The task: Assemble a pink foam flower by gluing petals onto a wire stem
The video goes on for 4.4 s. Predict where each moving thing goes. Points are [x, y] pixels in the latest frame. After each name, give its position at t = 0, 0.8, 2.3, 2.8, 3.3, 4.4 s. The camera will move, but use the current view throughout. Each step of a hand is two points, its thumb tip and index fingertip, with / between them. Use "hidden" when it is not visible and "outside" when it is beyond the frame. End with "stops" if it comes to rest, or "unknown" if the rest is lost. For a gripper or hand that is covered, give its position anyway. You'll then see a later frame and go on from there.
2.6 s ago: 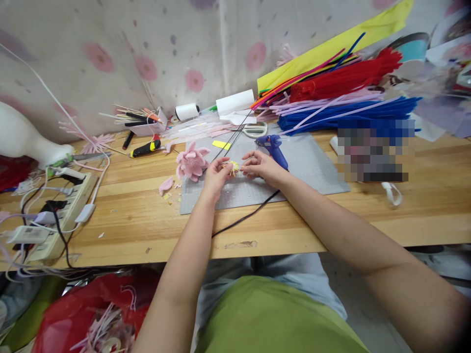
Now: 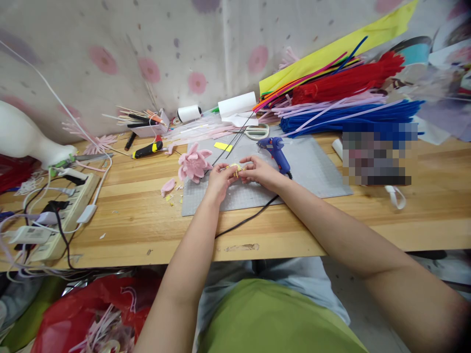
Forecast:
left hand: [238, 165]/[228, 166] [240, 169]/[230, 165] [234, 156]/[229, 159] [243, 170]/[231, 161] [240, 163]/[234, 162] [239, 163]/[237, 157]
right hand: [237, 176]/[241, 163] [238, 173]/[243, 159] [236, 161]/[242, 151] [238, 161]/[242, 155] [240, 163]/[244, 154] [276, 161]/[289, 159]

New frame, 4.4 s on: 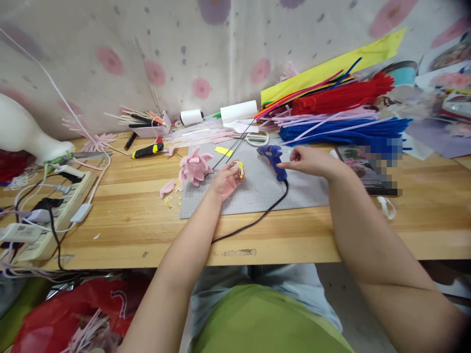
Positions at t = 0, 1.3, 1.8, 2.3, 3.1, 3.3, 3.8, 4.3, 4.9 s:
left hand: [240, 168]/[238, 163] [238, 167]/[230, 160] [238, 168]/[231, 160] [236, 166]/[229, 159] stops
right hand: [275, 168]/[287, 166] [258, 171]/[265, 173] [258, 172]/[265, 174] [259, 170]/[268, 175] [266, 176]/[279, 171] [245, 172]/[248, 164] [241, 169]/[242, 164] stops

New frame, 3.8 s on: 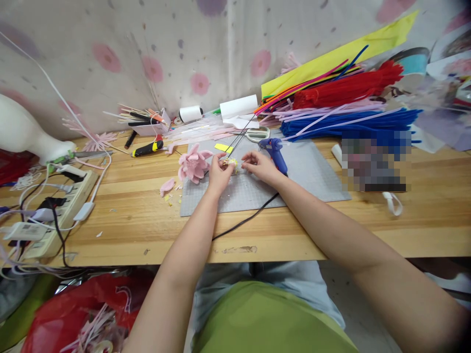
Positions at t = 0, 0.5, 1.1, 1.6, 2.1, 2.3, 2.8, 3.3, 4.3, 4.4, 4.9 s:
yellow flower stamen cluster: [233, 164] [235, 170] [235, 171] [240, 173] [241, 172] [239, 168] [241, 170] [242, 172] [237, 171] stops
right hand: [241, 165]/[242, 160] [241, 165]/[243, 162] [243, 163]/[243, 159] [242, 163]/[242, 159] [239, 163]/[243, 156] [241, 160]/[246, 153] [244, 155]/[248, 156] [242, 160]/[247, 154] [241, 167]/[241, 161] stops

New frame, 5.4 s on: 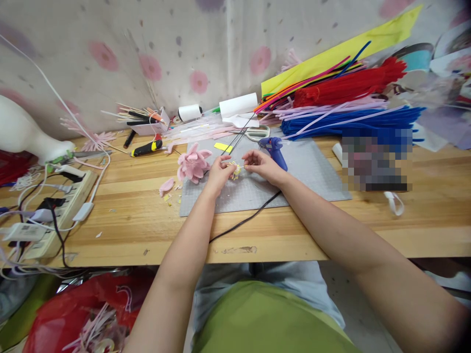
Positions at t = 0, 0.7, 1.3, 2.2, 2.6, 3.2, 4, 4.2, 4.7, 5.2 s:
right hand: [243, 169]/[244, 159] [244, 168]/[244, 161] [242, 168]/[245, 165] [247, 169]/[242, 167] [248, 165]/[244, 166] [234, 162]/[242, 156] [242, 155]/[245, 156] [239, 162]/[242, 157] [241, 159]/[245, 155] [246, 162]/[246, 160]

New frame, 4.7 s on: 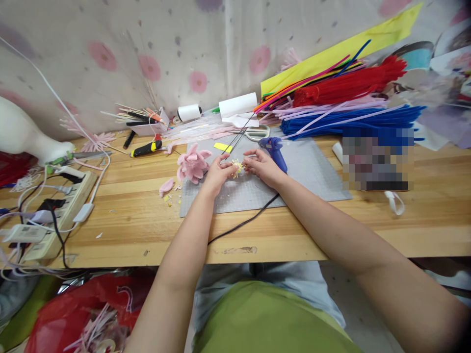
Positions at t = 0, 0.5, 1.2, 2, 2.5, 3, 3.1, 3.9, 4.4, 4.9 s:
yellow flower stamen cluster: [237, 169] [234, 163] [232, 163] [228, 162] [233, 165] [238, 169] [239, 169] [243, 172] [247, 174] [246, 175]
blue hot glue gun: [274, 148] [274, 148] [273, 149] [270, 149] [287, 137] [275, 148] stops
left hand: [240, 167]/[231, 155] [240, 166]/[227, 151] [235, 166]/[228, 155] [231, 165]/[226, 153] [235, 165]/[224, 143] [240, 167]/[223, 151] [240, 168]/[223, 151] [241, 168]/[232, 159] [244, 169]/[237, 161] [243, 165]/[236, 161]
right hand: [241, 159]/[245, 155] [246, 162]/[246, 160] [262, 162]/[271, 159] [261, 159]/[266, 165] [272, 140]/[273, 148] [269, 162]/[283, 157] [269, 165]/[284, 161] [245, 172]/[247, 159] [248, 173]/[247, 160] [249, 174]/[247, 162]

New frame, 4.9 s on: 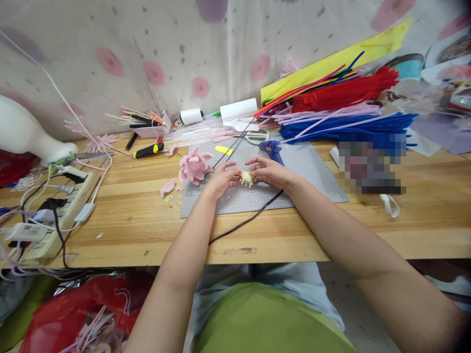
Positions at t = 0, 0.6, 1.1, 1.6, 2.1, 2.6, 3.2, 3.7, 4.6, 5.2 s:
yellow flower stamen cluster: [247, 177] [248, 179] [247, 181] [239, 170] [236, 169] [229, 169] stops
blue hot glue gun: [272, 150] [272, 150] [272, 150] [272, 150] [275, 148] [262, 158] stops
left hand: [243, 168]/[237, 164] [244, 171]/[239, 166] [245, 170]/[241, 167] [237, 167]/[232, 166] [235, 167]/[230, 166] [229, 160]/[224, 163] [230, 163]/[226, 164] stops
right hand: [249, 176]/[247, 164] [249, 176]/[247, 165] [247, 178]/[245, 168] [275, 170]/[284, 177] [263, 152]/[268, 156] [251, 168]/[257, 170] [251, 170]/[255, 170] stops

